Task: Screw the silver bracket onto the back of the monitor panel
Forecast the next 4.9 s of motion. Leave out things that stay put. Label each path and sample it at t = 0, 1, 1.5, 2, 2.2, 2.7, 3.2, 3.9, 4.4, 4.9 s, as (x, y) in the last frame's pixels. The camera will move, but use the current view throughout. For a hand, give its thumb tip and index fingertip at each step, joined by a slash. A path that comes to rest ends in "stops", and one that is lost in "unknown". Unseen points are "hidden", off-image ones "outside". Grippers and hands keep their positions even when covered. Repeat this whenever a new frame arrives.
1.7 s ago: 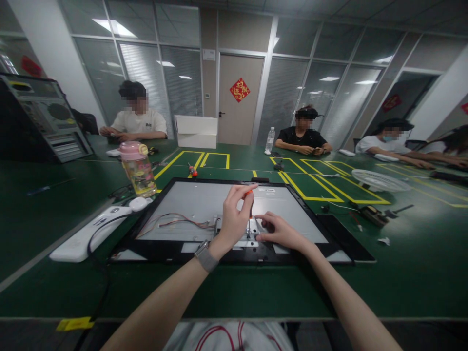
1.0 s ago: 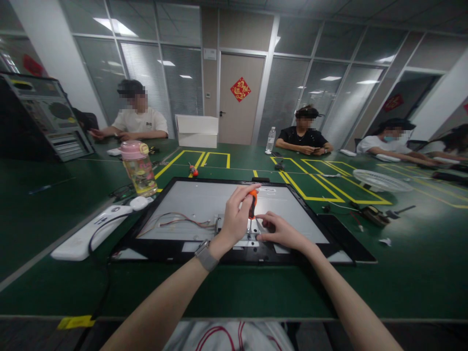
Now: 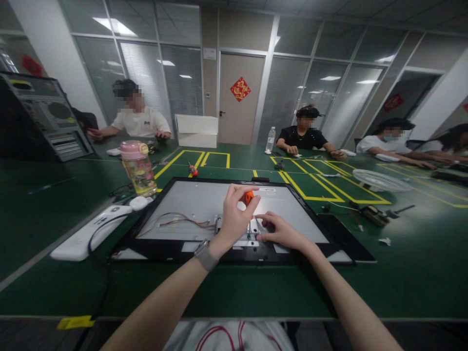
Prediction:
left hand: (256, 197)/(259, 190) (251, 193)/(257, 189) (244, 191)/(254, 183) (249, 195)/(260, 188) (256, 197)/(261, 189) (258, 199)/(260, 191) (247, 193)/(256, 190) (256, 196)/(261, 192) (251, 194)/(258, 189) (249, 193)/(258, 187)

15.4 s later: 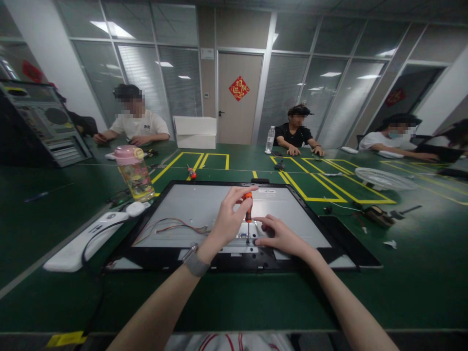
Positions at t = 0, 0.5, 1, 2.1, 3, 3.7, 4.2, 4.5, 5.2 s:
orange and black screwdriver: (249, 214) (246, 213) (210, 211) (217, 217) stops
left hand: (251, 200)/(258, 191) (248, 205)/(253, 189) (213, 195)/(203, 185) (215, 196)/(219, 195) (220, 197)/(221, 189) (215, 195)/(216, 187) (219, 198)/(220, 190) (217, 197)/(220, 191) (214, 196)/(222, 192)

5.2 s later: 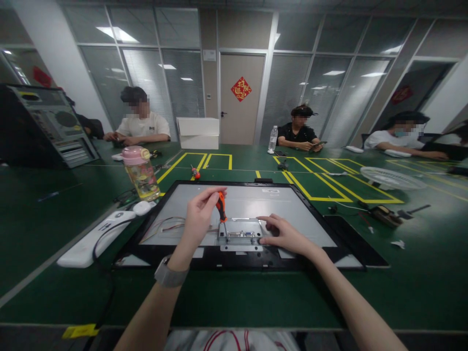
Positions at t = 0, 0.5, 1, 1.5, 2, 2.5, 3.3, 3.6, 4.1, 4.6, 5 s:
orange and black screwdriver: (222, 213) (223, 214) (223, 212) (224, 212) (225, 212) (222, 214) (225, 215) (234, 215) (232, 215) stops
left hand: (220, 195)/(227, 191) (226, 199)/(227, 193) (220, 195)/(226, 189) (225, 198)/(229, 191) (226, 197)/(228, 189) (225, 197)/(226, 191) (227, 199)/(228, 190) (241, 213)/(244, 194) (239, 210)/(241, 195) (234, 205)/(237, 193) (235, 209)/(238, 193)

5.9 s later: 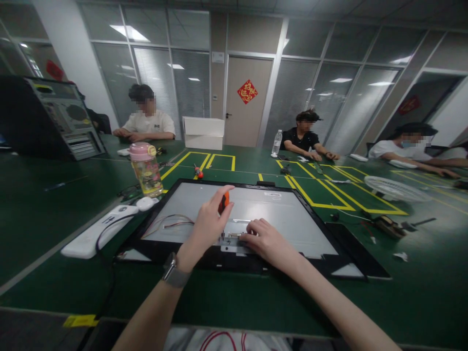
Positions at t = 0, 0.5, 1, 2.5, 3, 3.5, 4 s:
orange and black screwdriver: (223, 209) (212, 203) (211, 202) (211, 203) (212, 204) (215, 205) (224, 210)
left hand: (230, 204)/(233, 189) (216, 192)/(212, 177) (213, 192)/(210, 177) (215, 193)/(213, 178) (216, 193)/(213, 178) (220, 196)/(219, 180) (230, 203)/(229, 187)
right hand: (246, 240)/(239, 239) (236, 239)/(232, 241) (231, 238)/(225, 241) (230, 240)/(229, 245) (232, 243)/(231, 247) (231, 242)/(231, 246) (239, 240)/(240, 237)

